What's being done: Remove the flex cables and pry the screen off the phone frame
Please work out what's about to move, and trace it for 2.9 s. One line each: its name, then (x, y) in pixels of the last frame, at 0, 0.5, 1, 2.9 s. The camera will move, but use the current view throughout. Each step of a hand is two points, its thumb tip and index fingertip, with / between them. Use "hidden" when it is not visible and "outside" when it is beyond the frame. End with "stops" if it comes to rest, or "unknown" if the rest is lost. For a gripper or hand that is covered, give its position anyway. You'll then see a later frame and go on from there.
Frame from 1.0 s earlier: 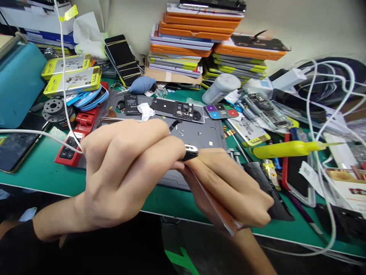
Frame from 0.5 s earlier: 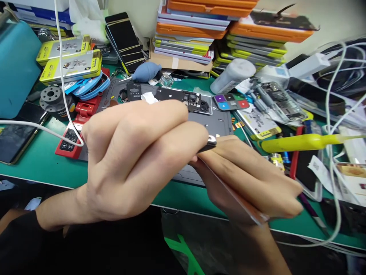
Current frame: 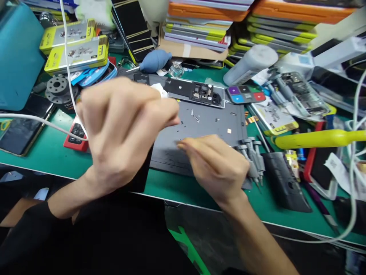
black smartphone with open back: (139, 174) (139, 174) (132, 155) (79, 184)
thin orange plastic pry card: (206, 155) (224, 149) (220, 162) (220, 165)
left hand: (161, 127)/(172, 117) (139, 162)/(114, 141) (136, 159)/(127, 128) (25, 133)/(109, 108)
right hand: (183, 153)/(177, 152) (197, 141)/(192, 142) (191, 153)/(186, 153) (186, 155)/(185, 153)

